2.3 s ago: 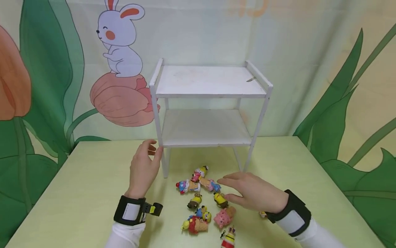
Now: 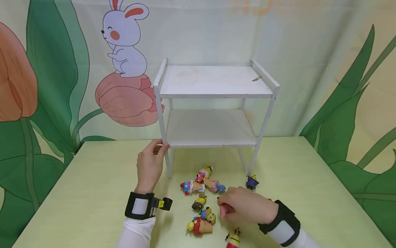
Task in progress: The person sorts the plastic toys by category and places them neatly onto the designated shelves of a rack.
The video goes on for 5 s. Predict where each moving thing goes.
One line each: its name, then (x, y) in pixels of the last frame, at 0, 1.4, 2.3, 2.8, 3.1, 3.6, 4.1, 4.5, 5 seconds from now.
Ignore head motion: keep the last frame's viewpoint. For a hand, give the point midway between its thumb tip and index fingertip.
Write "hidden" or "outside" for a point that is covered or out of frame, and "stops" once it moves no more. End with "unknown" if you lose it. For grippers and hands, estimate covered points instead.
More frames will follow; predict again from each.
pink pig ice cream cone toy: (226, 209) (204, 142) (180, 129) (175, 128) stops
right hand: (218, 204) (196, 139) (176, 125) (171, 124) (170, 125) (170, 124) (170, 124) (171, 122) (181, 126)

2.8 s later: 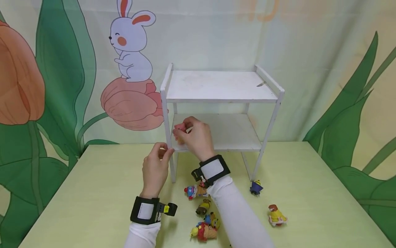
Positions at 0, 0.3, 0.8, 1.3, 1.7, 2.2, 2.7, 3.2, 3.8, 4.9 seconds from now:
right hand: (176, 128) (174, 128) (174, 128) (174, 128) (176, 126) (186, 129) (203, 140) (212, 147) (216, 166) (215, 186)

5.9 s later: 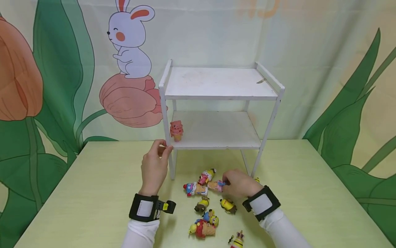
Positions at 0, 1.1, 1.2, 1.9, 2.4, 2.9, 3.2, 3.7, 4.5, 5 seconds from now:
blue and pink ice cream cone toy: (218, 185) (218, 176) (218, 175) (220, 159) (219, 150) (207, 134) (201, 130) (194, 128) stops
right hand: (215, 181) (212, 171) (212, 168) (212, 153) (210, 145) (198, 130) (192, 125) (186, 123) stops

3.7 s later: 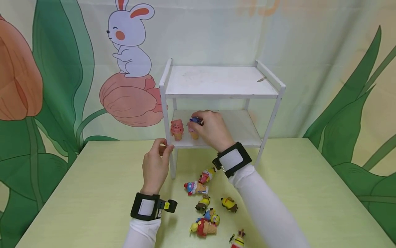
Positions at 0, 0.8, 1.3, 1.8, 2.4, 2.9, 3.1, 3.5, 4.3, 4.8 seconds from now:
right hand: (186, 122) (184, 122) (184, 122) (184, 120) (192, 122) (202, 131) (205, 137) (200, 150) (186, 169) (186, 176)

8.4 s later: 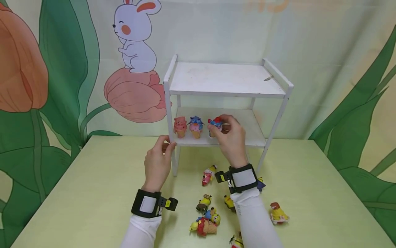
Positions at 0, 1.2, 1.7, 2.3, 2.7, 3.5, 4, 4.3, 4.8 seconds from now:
right hand: (207, 123) (205, 123) (205, 121) (216, 120) (223, 121) (214, 152) (202, 177) (194, 191) (190, 209)

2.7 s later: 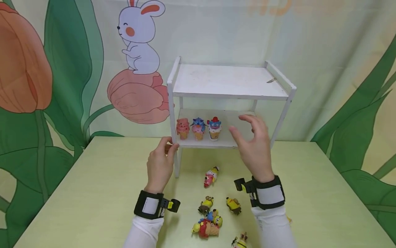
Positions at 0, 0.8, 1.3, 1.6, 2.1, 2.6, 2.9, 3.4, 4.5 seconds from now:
red ice cream toy with yellow top: (206, 229) (206, 229) (206, 229) (206, 229) (201, 230) (198, 232) (199, 234) (200, 232) (229, 161)
right hand: (226, 123) (216, 153) (204, 178) (196, 192) (192, 210) (193, 220) (193, 224) (194, 223) (215, 159)

